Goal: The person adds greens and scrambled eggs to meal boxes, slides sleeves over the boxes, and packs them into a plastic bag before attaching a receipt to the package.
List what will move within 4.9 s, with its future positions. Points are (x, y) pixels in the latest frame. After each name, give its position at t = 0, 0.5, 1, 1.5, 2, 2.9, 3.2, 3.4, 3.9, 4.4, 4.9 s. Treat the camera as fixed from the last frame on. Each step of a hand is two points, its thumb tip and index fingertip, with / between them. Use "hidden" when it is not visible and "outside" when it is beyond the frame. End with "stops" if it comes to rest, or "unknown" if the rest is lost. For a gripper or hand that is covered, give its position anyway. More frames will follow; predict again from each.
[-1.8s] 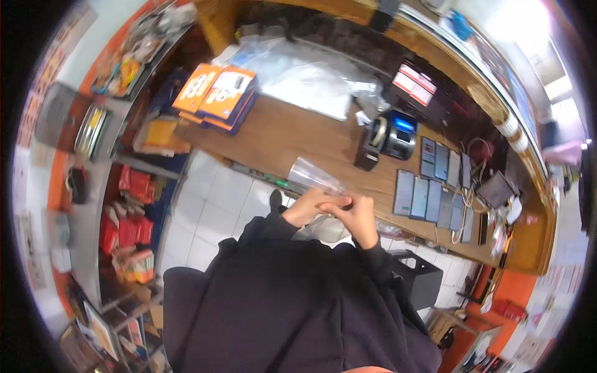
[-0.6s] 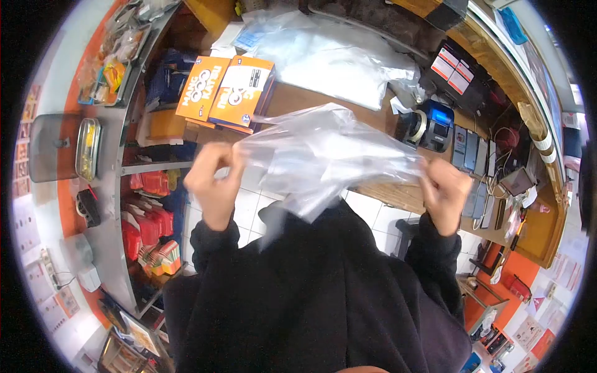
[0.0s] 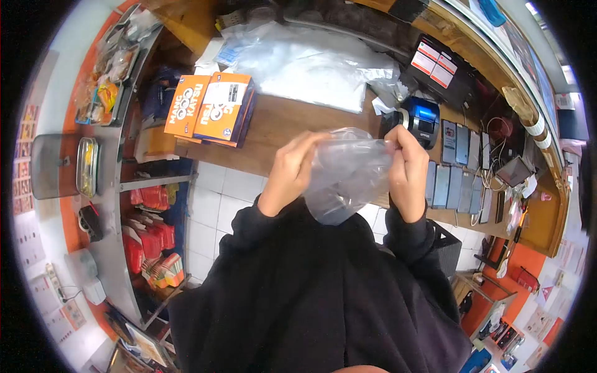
large clear plastic bag: (345, 173) (372, 137) (382, 134) (359, 170) (331, 171) (316, 174) (326, 134) (338, 146) (338, 134) (327, 142) (360, 122)
left hand: (322, 154)/(324, 139) (342, 140)/(341, 122) (318, 133)/(322, 115) (293, 167)/(285, 153) (311, 154)/(299, 148) (175, 141)/(169, 128) (274, 109)/(271, 110) (295, 140)/(286, 137) (311, 137)/(312, 130) (195, 152)/(188, 154) (306, 105)/(306, 94)
right hand: (400, 152)/(392, 146) (377, 172)/(395, 159) (430, 154)/(439, 156) (434, 184)/(448, 190) (376, 196)/(382, 188) (451, 191)/(464, 199) (382, 133)/(402, 127) (393, 132)/(396, 127) (371, 136)/(372, 135) (451, 146)/(451, 157) (378, 155)/(387, 136)

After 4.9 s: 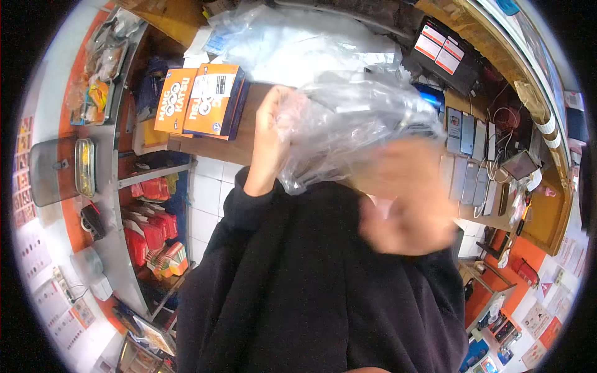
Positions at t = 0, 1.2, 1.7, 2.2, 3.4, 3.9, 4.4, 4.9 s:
large clear plastic bag: (350, 126) (339, 141) (322, 156) (312, 149) (239, 142) (254, 129) (228, 126) (248, 131)
orange and blue meal box: (174, 100) (174, 100) (174, 100) (174, 100) (156, 97) (270, 103) (315, 143) (340, 128)
left hand: (291, 102)/(291, 89) (275, 151)/(276, 138) (266, 167)/(259, 143) (284, 119)/(269, 93) (247, 162)/(249, 146) (247, 117)/(246, 115) (212, 140)/(218, 104) (214, 171)/(213, 149)
right hand: (368, 173)/(379, 153) (409, 149)/(419, 132) (391, 158)/(394, 140) (358, 167)/(340, 143) (163, 109)/(129, 107) (248, 88)/(301, 50) (291, 152)/(338, 130) (324, 126)/(367, 120)

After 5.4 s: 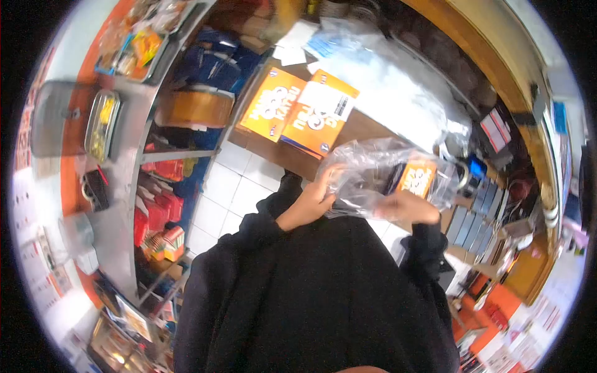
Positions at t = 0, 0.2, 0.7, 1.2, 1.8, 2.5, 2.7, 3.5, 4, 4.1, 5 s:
large clear plastic bag: (378, 177) (360, 191) (336, 182) (368, 164) (403, 177) (404, 170) (407, 163) (374, 179) (366, 165) (381, 166) (358, 183)
orange and blue meal box: (271, 104) (271, 104) (257, 93) (433, 138) (390, 175) (384, 173) (384, 173) (384, 173) (384, 173) (384, 173) hidden
orange and blue meal box with white label: (319, 114) (319, 114) (319, 114) (319, 114) (319, 114) (302, 99) (272, 98) (259, 105) (259, 105) (259, 105) (254, 106)
orange and blue meal box: hidden hidden hidden hidden hidden (324, 106) (324, 106) (312, 116) (435, 144) (447, 165) hidden
left hand: (334, 193)/(341, 164) (330, 200)/(336, 171) (333, 203)/(341, 186) (361, 171)/(361, 122) (369, 191)/(372, 138) (334, 180)/(338, 180) (336, 178)/(340, 180) (341, 178)/(354, 155) (351, 173)/(358, 130) (378, 167)/(388, 114) (351, 194)/(354, 173)
right hand: (378, 214)/(377, 210) (294, 161)/(277, 135) (264, 108)/(225, 90) (434, 152)/(472, 87) (370, 167)/(395, 155) (278, 100)/(303, 52) (258, 115)/(223, 77) (312, 128)/(284, 121) (429, 162)/(477, 112) (452, 171)/(488, 158) (284, 121)/(256, 98)

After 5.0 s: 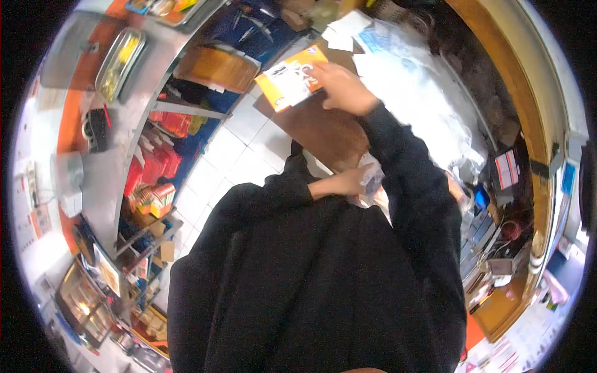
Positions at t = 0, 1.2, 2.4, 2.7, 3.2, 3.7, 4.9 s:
large clear plastic bag: (373, 182) (425, 190) (407, 186) stops
orange and blue meal box with white label: (294, 78) (416, 183) (395, 163) stops
small clear plastic wrapper: hidden hidden hidden hidden (490, 144) (486, 145) (516, 187)
left hand: (369, 191)/(376, 172) (425, 197)/(457, 170) (546, 202)/(544, 185) (545, 227)/(556, 226) (498, 129)/(492, 124) (481, 124)/(479, 126) (511, 182)/(511, 167)
right hand: (327, 101)/(306, 70) (412, 170)/(438, 169) (512, 175)/(506, 179) (477, 150)/(479, 158) (480, 146)/(482, 149) (485, 144)/(480, 145) (510, 199)/(517, 192)

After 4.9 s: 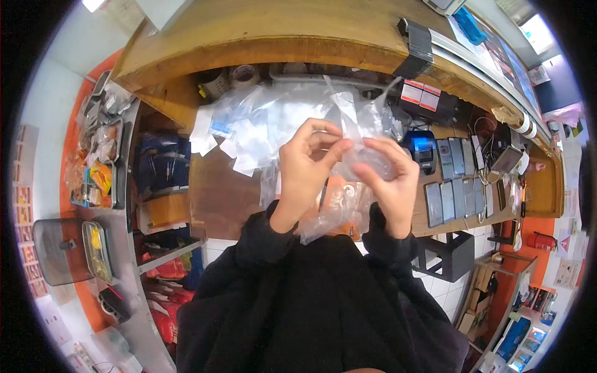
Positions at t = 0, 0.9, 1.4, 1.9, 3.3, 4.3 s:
large clear plastic bag: (331, 210) (331, 210) (313, 189) (315, 198) (315, 200) (296, 213)
orange and blue meal box with white label: (312, 207) (312, 207) (312, 207) (312, 207) (295, 190) (288, 190)
orange and blue meal box: (347, 203) (347, 203) (347, 203) (347, 203) (346, 195) (333, 205)
small clear plastic wrapper: (359, 140) (382, 165) (502, 298) hidden hidden hidden
left hand: (347, 144)/(336, 130) (351, 195)/(352, 161) (225, 168)/(237, 170) (265, 210)/(252, 167) (331, 227)/(313, 194) (313, 202)/(302, 189)
right hand: (360, 161)/(366, 142) (388, 182)/(390, 178) (434, 171)/(429, 147) (343, 180)/(364, 175) (311, 209)/(303, 197) (406, 111)/(405, 110)

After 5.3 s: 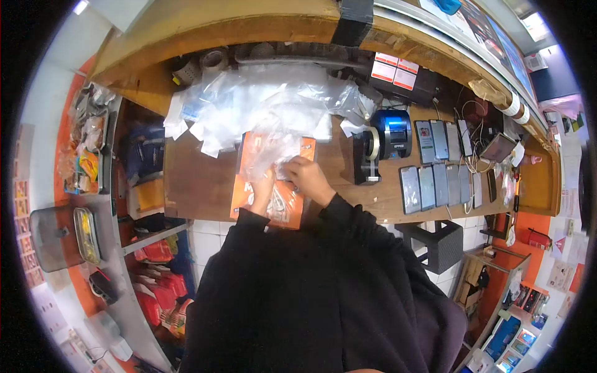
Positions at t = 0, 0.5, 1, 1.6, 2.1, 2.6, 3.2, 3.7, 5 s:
white paper receipt: hidden hidden hidden hidden hidden hidden (482, 131) (367, 205) (358, 221)
left hand: (271, 161)/(272, 154) (268, 166)/(270, 150) (258, 175)/(262, 170) (259, 179)/(261, 175) (257, 184)/(254, 169) (249, 192)/(241, 189) (432, 182)/(426, 163) (366, 198)/(369, 193) (343, 224)/(345, 224)
right hand: (288, 170)/(287, 164) (277, 172)/(272, 164) (264, 183)/(265, 179) (266, 181)/(268, 177) (274, 187)/(269, 180) (422, 134)/(428, 130) (484, 149)/(485, 145) (374, 176)/(373, 174) (374, 201)/(370, 198)

